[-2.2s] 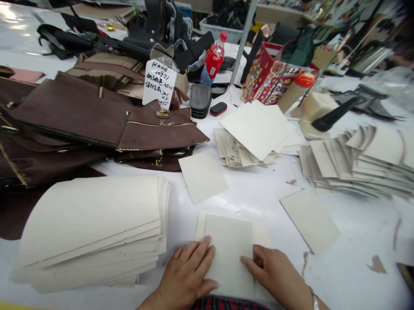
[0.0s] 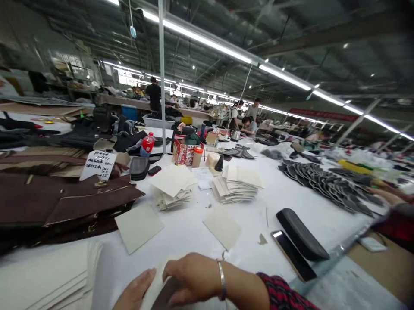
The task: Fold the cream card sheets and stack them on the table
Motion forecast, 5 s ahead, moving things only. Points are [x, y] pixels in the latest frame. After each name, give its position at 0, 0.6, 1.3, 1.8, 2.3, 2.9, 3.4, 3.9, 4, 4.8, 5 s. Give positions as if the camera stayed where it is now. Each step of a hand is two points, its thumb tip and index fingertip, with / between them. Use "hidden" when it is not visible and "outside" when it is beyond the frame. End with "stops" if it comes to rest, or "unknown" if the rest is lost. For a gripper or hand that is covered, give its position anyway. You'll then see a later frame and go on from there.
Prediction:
square grey-cream card: [167, 294] outside [174, 298] outside outside outside outside [157, 308] [156, 309] [157, 308] outside
rectangular cream sheet: [157, 285] [149, 309] outside [160, 308] stops
right hand: [170, 305]/[164, 283] [173, 303]/[170, 295] outside/[176, 287] outside/[162, 297] outside/[162, 298] outside/[162, 298] outside/[162, 299] outside/[164, 300] outside/[164, 300] outside/[163, 300] outside/[163, 303]

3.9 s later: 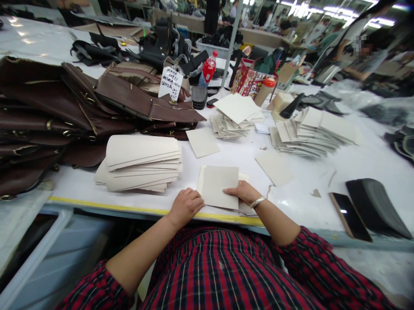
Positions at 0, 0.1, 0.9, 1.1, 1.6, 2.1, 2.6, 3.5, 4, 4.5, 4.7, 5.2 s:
square grey-cream card: [220, 187] [220, 187] [220, 187] [222, 188] [228, 194] [222, 189] stops
left hand: [205, 204]/[203, 204] [205, 204]/[203, 204] [201, 206]/[203, 196] [200, 206]/[202, 196] [197, 204]/[203, 197] [193, 204]/[203, 198] [193, 206]/[203, 201] [192, 207]/[203, 202] [192, 207]/[203, 202] [196, 209]/[204, 204] [202, 208]/[206, 203] [207, 206]/[205, 205]
right hand: [225, 191]/[224, 186] [225, 191]/[224, 186] [225, 191]/[223, 186] [227, 194]/[224, 186] [233, 201]/[228, 191] [227, 195]/[225, 188] [227, 194]/[225, 186] [227, 193]/[225, 185] stops

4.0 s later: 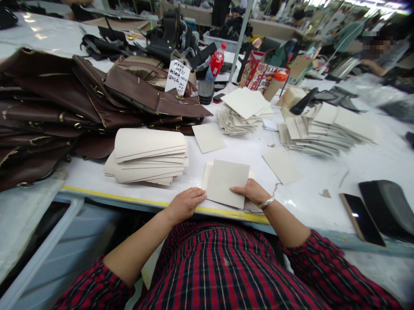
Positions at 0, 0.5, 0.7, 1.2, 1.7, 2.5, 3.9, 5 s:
square grey-cream card: [228, 183] [226, 184] [226, 184] [226, 183] [226, 182] [228, 182] [226, 179] [226, 173]
left hand: [197, 201]/[208, 197] [201, 203]/[209, 199] [207, 202]/[211, 198] [212, 201]/[210, 200] [214, 201]/[211, 200] [218, 201]/[211, 201] [232, 201]/[236, 200] [221, 188]/[215, 179]
right hand: [232, 189]/[230, 181] [231, 189]/[229, 182] [231, 189]/[229, 181] [230, 188]/[229, 182] [239, 193]/[241, 191] [238, 192]/[243, 192] [240, 167]/[240, 161] [235, 166]/[233, 162]

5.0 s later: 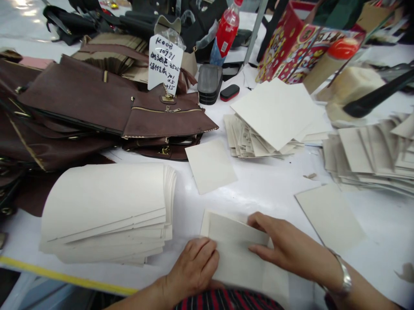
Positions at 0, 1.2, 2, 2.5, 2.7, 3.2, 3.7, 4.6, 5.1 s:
square grey-cream card: [236, 252] [235, 245] [231, 252] [231, 261] [230, 263] [230, 247] [235, 248] outside outside
rectangular cream sheet: [243, 257] [243, 257] [243, 257] [243, 257] [243, 257] [243, 257] [243, 257] [268, 299] outside
left hand: [226, 291]/[217, 256] [224, 273]/[221, 245] [194, 263]/[205, 251] [194, 274]/[204, 257] [194, 275]/[203, 257] [198, 266]/[205, 253] [199, 262]/[207, 251] [234, 273]/[229, 253] [244, 291]/[239, 271]
right hand: [252, 245]/[249, 230] [242, 247]/[231, 236] [228, 269]/[220, 241] outside/[200, 274] [212, 297]/[202, 264] [211, 251]/[205, 225] [226, 238]/[229, 207] [290, 302]/[295, 270] [309, 306]/[308, 299]

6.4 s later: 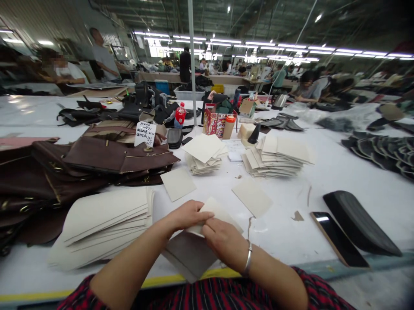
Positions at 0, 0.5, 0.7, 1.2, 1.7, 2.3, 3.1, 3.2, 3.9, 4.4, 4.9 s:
square grey-cream card: [194, 245] [209, 240] [211, 242] [256, 245] [246, 218] [213, 230] [200, 225] stops
rectangular cream sheet: [215, 217] [205, 210] [202, 205] [191, 205] [188, 228] stops
left hand: [206, 216]/[205, 211] [199, 195]/[200, 196] [193, 193]/[193, 192] [179, 201]/[177, 196] unknown
right hand: [208, 235]/[207, 238] [216, 240]/[208, 234] [221, 240]/[218, 241] [272, 254]/[268, 256] [253, 221]/[250, 214] [220, 225]/[216, 221] [204, 232]/[204, 224] stops

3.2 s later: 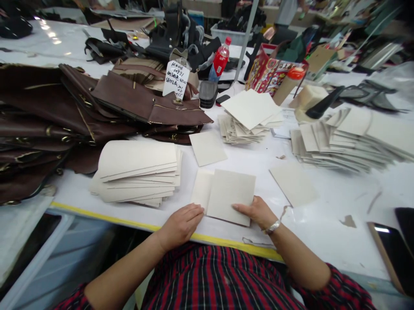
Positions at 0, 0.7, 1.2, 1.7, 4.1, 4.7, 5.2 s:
square grey-cream card: [231, 197] [228, 198] [228, 198] [228, 197] [220, 209] [225, 205] [224, 201]
left hand: [196, 222]/[206, 216] [196, 223]/[205, 217] [197, 222]/[207, 214] [207, 218]/[208, 216] [213, 235]/[208, 233] [210, 224]/[211, 221] [211, 220]/[208, 192]
right hand: [235, 206]/[234, 198] [232, 206]/[232, 199] [232, 206]/[232, 199] [231, 206]/[232, 197] [232, 216]/[233, 213] [236, 188]/[238, 191] [236, 191]/[238, 192]

